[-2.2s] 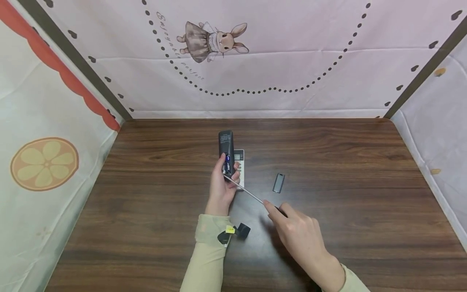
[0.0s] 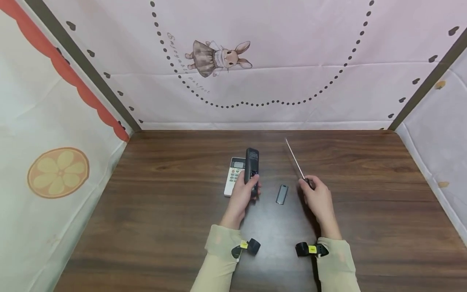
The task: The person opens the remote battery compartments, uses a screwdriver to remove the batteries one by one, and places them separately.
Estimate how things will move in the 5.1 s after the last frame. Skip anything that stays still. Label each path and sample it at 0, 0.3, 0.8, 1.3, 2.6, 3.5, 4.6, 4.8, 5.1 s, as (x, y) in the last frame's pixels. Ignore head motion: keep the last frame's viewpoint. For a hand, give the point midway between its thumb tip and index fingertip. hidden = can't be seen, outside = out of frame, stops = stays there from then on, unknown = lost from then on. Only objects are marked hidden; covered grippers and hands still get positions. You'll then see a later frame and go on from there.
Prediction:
black remote control: (252, 170) (262, 172) (272, 177) (269, 178) (266, 177) (262, 180) (260, 183) stops
black and yellow screwdriver: (303, 176) (304, 176) (305, 179) (313, 182) stops
left hand: (247, 172) (250, 175) (257, 180) (257, 178) (255, 181) (252, 180) (252, 180) (249, 177) (241, 172)
right hand: (290, 178) (292, 178) (293, 181) (302, 183) (302, 184) (301, 184) (303, 180) stops

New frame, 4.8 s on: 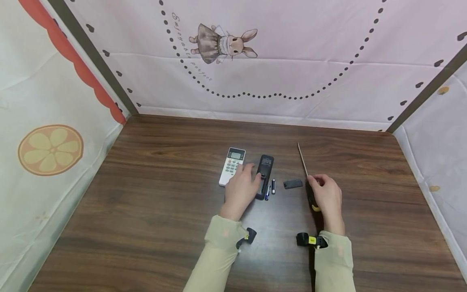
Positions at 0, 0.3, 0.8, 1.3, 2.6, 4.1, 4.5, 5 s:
white remote control: (232, 167) (232, 167) (233, 165) (236, 165) (259, 168) (256, 166) (257, 166) (259, 169)
left hand: (247, 169) (240, 164) (232, 169) (225, 166) (249, 165) (248, 165) (253, 167) (254, 173)
right hand: (301, 176) (302, 175) (302, 174) (301, 172) (261, 175) (248, 177) (251, 177) (253, 180)

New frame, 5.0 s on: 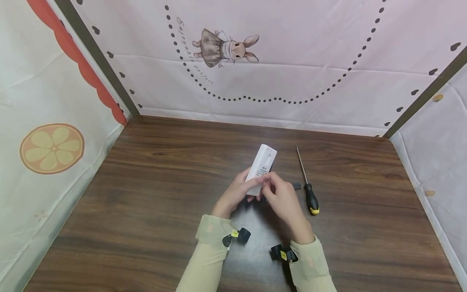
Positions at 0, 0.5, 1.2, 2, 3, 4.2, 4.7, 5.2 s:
white remote control: (260, 170) (258, 168) (245, 162) (239, 159) (243, 161) (245, 162) stops
white battery cover: (254, 190) (253, 189) (251, 185) (248, 205) (250, 209) stops
left hand: (254, 175) (251, 170) (240, 163) (233, 159) (237, 161) (239, 161) stops
right hand: (253, 182) (250, 185) (248, 186) (243, 199) (244, 204) (247, 201) stops

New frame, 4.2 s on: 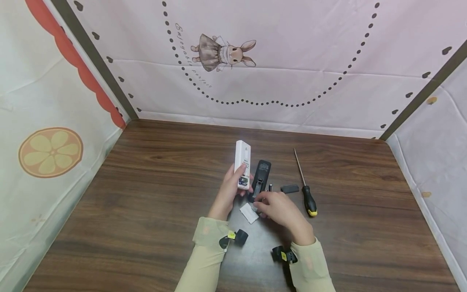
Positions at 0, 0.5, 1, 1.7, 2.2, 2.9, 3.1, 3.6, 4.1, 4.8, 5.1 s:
white remote control: (243, 165) (244, 166) (245, 167) (248, 168) stops
left hand: (237, 164) (238, 165) (239, 165) (243, 168) stops

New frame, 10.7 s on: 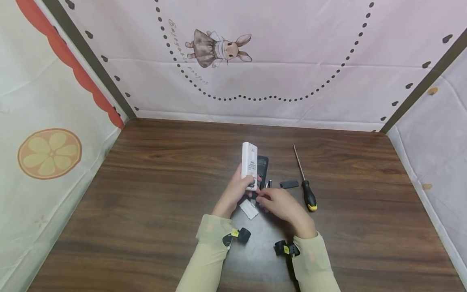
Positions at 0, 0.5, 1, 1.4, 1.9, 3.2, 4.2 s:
white remote control: (250, 166) (248, 165) (247, 163) (248, 162) (252, 166) (241, 157) (232, 155)
left hand: (243, 171) (244, 167) (236, 161) (239, 158) (248, 169) (231, 155) (225, 155)
right hand: (249, 200) (267, 182) (289, 175) (297, 176) (298, 176) (297, 185) (286, 179)

